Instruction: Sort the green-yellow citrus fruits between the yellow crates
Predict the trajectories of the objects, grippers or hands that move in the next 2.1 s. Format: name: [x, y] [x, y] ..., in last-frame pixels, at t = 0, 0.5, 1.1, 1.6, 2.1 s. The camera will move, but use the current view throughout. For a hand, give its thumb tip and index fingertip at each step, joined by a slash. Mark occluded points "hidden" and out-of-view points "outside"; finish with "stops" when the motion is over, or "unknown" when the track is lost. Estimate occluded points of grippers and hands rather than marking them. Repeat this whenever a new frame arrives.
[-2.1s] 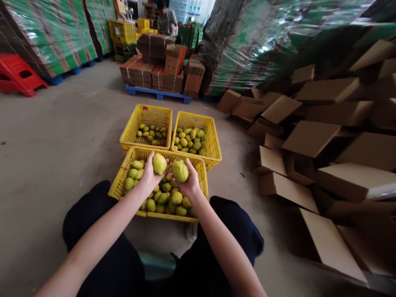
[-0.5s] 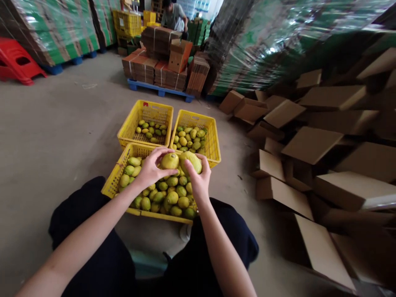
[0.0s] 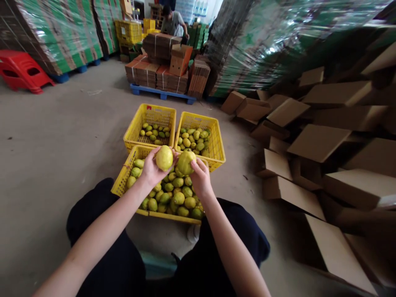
yellow citrus fruit: [164, 158] [160, 160] [172, 173] [171, 169] [169, 172]
ridged green citrus fruit: [186, 163] [189, 164] [193, 174] stops
left hand: [163, 146]/[169, 147] [155, 148]/[163, 151] [175, 157]/[178, 164] [174, 155]/[177, 162] [171, 159]/[177, 160]
right hand: [191, 161]/[188, 158] [195, 157]/[192, 157] [200, 161]/[195, 166] unknown

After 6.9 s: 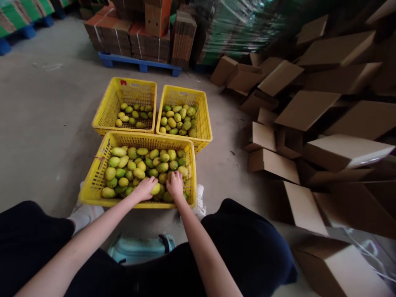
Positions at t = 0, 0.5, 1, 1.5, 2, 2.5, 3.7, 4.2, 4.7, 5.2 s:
large yellow citrus fruit: [154, 188] [136, 166] [97, 149] [96, 151] [131, 152] [138, 140] [139, 146] [133, 141] [149, 144] [166, 147]
green-yellow citrus fruit: hidden hidden hidden [161, 152] [155, 148] [162, 136] [163, 140] [153, 143] [151, 147] [149, 150]
left hand: [152, 193]/[157, 182] [138, 168]/[135, 164] [94, 143]/[99, 147] [93, 143]/[104, 148] [135, 151]/[133, 145] [142, 152]/[138, 129] [145, 162]/[139, 131] [124, 130]/[138, 137] [146, 148]/[149, 133] [151, 154]/[151, 138]
right hand: [171, 179]/[170, 177] [173, 180]/[171, 177] [164, 162]/[167, 154] [158, 154]/[164, 151] [145, 158]/[155, 145] [155, 146]/[161, 126] [164, 147]/[156, 128] [152, 142]/[158, 135] unknown

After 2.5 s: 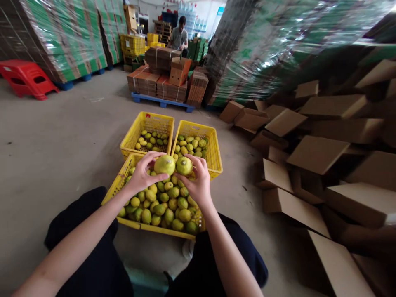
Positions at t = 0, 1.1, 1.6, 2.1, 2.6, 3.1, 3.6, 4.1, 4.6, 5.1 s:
large yellow citrus fruit: [165, 165] [166, 170] [157, 165] [171, 170] [186, 174] [187, 167] [198, 164] [183, 168] [184, 167] [183, 171]
green-yellow citrus fruit: [184, 165] [185, 168] [175, 169] [173, 172] [170, 174] [169, 164] [165, 162] [166, 169] [168, 168] [167, 166]
left hand: [168, 175]/[166, 157] [169, 184]/[169, 159] [152, 155]/[162, 162] [170, 173]/[171, 160] [173, 178]/[172, 165] [175, 175]/[168, 155] [171, 173]/[163, 155] [172, 178]/[170, 160] [171, 176]/[169, 159] [163, 162]/[166, 163]

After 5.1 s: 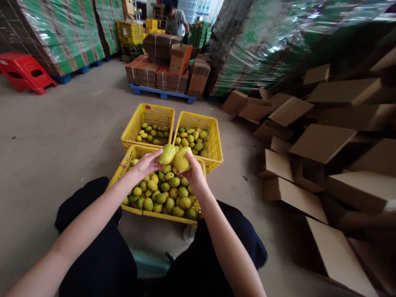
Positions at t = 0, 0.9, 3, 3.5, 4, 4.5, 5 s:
large yellow citrus fruit: [183, 159] [210, 163] hidden hidden hidden hidden hidden
green-yellow citrus fruit: [167, 154] [165, 211] hidden hidden hidden hidden hidden
left hand: [163, 150]/[166, 152] [169, 218]/[161, 216] [140, 192]/[143, 183] [147, 191]/[149, 184] [150, 186]/[153, 180] [142, 183]/[145, 176] [155, 164]/[161, 164]
right hand: [186, 151]/[183, 157] [216, 157]/[204, 156] unknown

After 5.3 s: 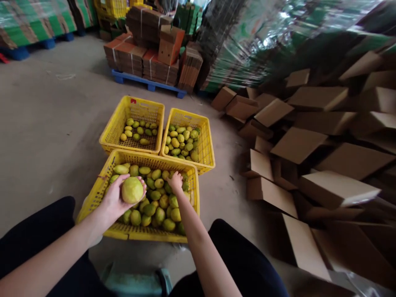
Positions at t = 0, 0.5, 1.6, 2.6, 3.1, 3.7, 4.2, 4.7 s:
green-yellow citrus fruit: [132, 191] [127, 180] [147, 176] hidden [146, 183] [146, 194] [148, 187] [147, 182]
plump yellow-green citrus fruit: hidden [165, 174] [177, 189] [160, 188] [164, 193] [165, 201] [168, 193] [168, 188]
left hand: [131, 175]/[139, 177] [126, 166]/[126, 167] [142, 173]/[148, 162] unknown
right hand: [169, 178]/[175, 172] [158, 173]/[162, 171] [167, 197]/[171, 171] [169, 190]/[167, 176] [159, 183]/[159, 181] [172, 187]/[164, 192] [167, 185]/[172, 183] [163, 186]/[169, 179]

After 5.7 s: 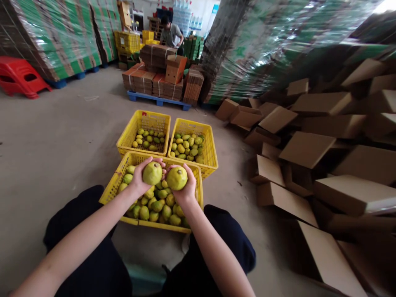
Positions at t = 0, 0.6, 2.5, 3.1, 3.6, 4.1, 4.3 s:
green-yellow citrus fruit: [152, 172] [164, 217] hidden hidden hidden hidden hidden
plump yellow-green citrus fruit: [177, 177] [198, 170] hidden hidden hidden hidden hidden
green citrus fruit: hidden hidden hidden hidden [151, 197] [159, 212] [159, 221]
left hand: [152, 155]/[158, 157] [172, 222]/[170, 214] [134, 188]/[137, 188] [138, 175]/[138, 169] [159, 195]/[156, 200] [130, 185]/[135, 178] [146, 177]/[147, 170]
right hand: [184, 161]/[173, 167] [202, 163]/[197, 161] [158, 217]/[157, 211] [161, 223]/[159, 215] [162, 213]/[159, 188] [167, 217]/[161, 206] [164, 216]/[159, 214]

